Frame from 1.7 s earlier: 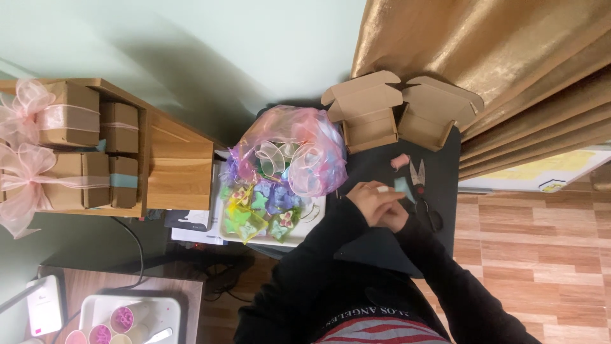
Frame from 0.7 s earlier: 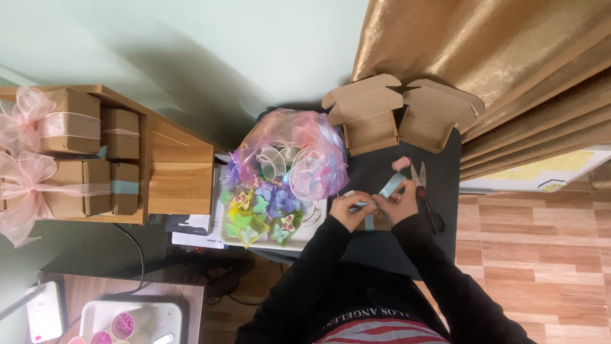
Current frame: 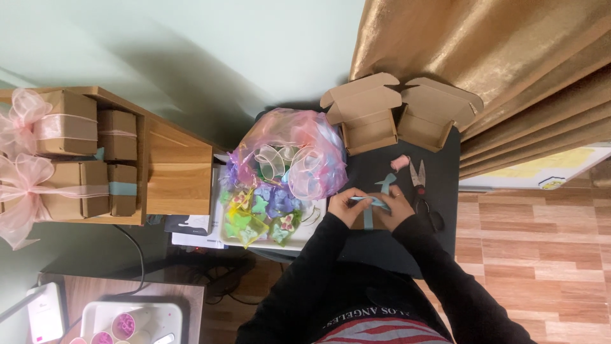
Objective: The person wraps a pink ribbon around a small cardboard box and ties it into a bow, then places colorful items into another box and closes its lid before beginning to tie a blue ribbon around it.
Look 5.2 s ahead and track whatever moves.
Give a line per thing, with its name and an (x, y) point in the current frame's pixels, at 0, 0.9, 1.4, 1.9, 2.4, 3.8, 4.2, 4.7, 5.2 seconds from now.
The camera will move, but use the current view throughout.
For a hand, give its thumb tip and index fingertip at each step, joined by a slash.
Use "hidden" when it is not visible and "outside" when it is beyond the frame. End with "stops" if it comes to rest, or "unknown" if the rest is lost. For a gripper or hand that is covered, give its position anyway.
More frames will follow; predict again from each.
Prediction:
light blue ribbon: (374, 201) (370, 208) (367, 203) (370, 208) (368, 214) stops
left hand: (370, 201)/(368, 199) (363, 195)/(362, 193) (362, 196)/(361, 194) (344, 202)/(344, 201) (337, 208)/(337, 210) (352, 211)/(345, 213) (349, 206)/(346, 205) (354, 214)/(352, 217) (363, 221)/(365, 217)
right hand: (373, 210)/(371, 193) (382, 225)/(374, 191) (373, 217)/(370, 213) (407, 203)/(403, 201) (395, 203)/(392, 210) (389, 202)/(390, 205) (386, 210)/(388, 207) (388, 220)/(393, 220) (384, 220)/(381, 220)

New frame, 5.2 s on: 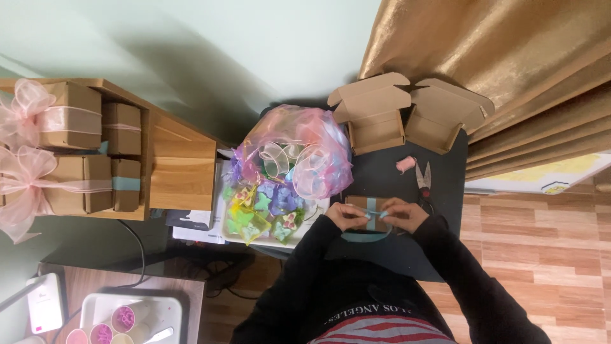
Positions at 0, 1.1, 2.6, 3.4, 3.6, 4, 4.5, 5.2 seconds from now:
left hand: (365, 222)/(367, 218) (366, 205)/(369, 205) (368, 210)/(369, 203) (372, 212)/(367, 204) (370, 213)/(365, 201) (370, 211)/(369, 209) stops
right hand: (386, 221)/(383, 221) (381, 207)/(377, 201) (378, 207)/(388, 203) (377, 209)/(373, 204) (376, 215)/(371, 207) (378, 208)/(375, 205) (378, 207)/(376, 207) (374, 217)/(373, 212)

